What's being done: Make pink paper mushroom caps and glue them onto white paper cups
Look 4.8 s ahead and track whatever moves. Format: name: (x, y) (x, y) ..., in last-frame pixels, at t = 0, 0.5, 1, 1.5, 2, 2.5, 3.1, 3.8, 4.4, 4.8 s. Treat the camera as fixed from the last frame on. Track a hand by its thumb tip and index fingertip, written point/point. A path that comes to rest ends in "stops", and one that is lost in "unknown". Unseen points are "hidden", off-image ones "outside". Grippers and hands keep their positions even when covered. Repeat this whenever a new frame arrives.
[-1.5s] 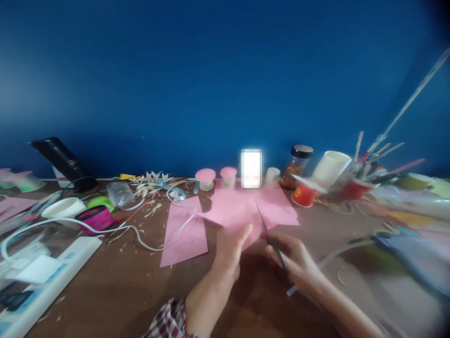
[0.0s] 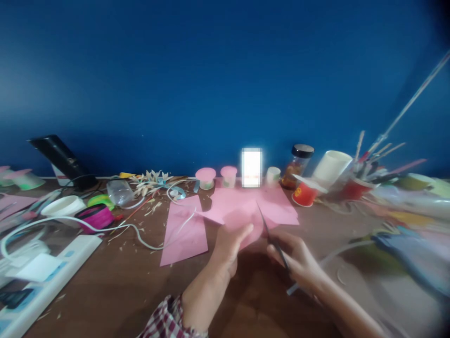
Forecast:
black-handled scissors: (271, 238) (271, 239) (270, 239) (270, 238) (271, 238) (271, 238) (272, 237) (263, 241) (259, 248) (257, 246)
partly cut pink paper sheet: (235, 215) (236, 215) (235, 214) (235, 214) (236, 215) (236, 215) (236, 215) (214, 202) stops
left hand: (254, 223)/(248, 217) (253, 222)/(248, 217) (252, 221)/(248, 218) (250, 221)/(247, 217) (253, 224)/(248, 218) (252, 223)/(248, 220) (257, 224)/(254, 218) (221, 205)/(214, 205) stops
right hand: (267, 248)/(264, 243) (266, 248)/(262, 239) (266, 247)/(261, 236) (266, 248)/(261, 236) (266, 248)/(261, 236) (267, 248)/(262, 239) (268, 244)/(264, 240) (267, 253)/(272, 245) (271, 265)/(266, 246) (267, 268)/(263, 246)

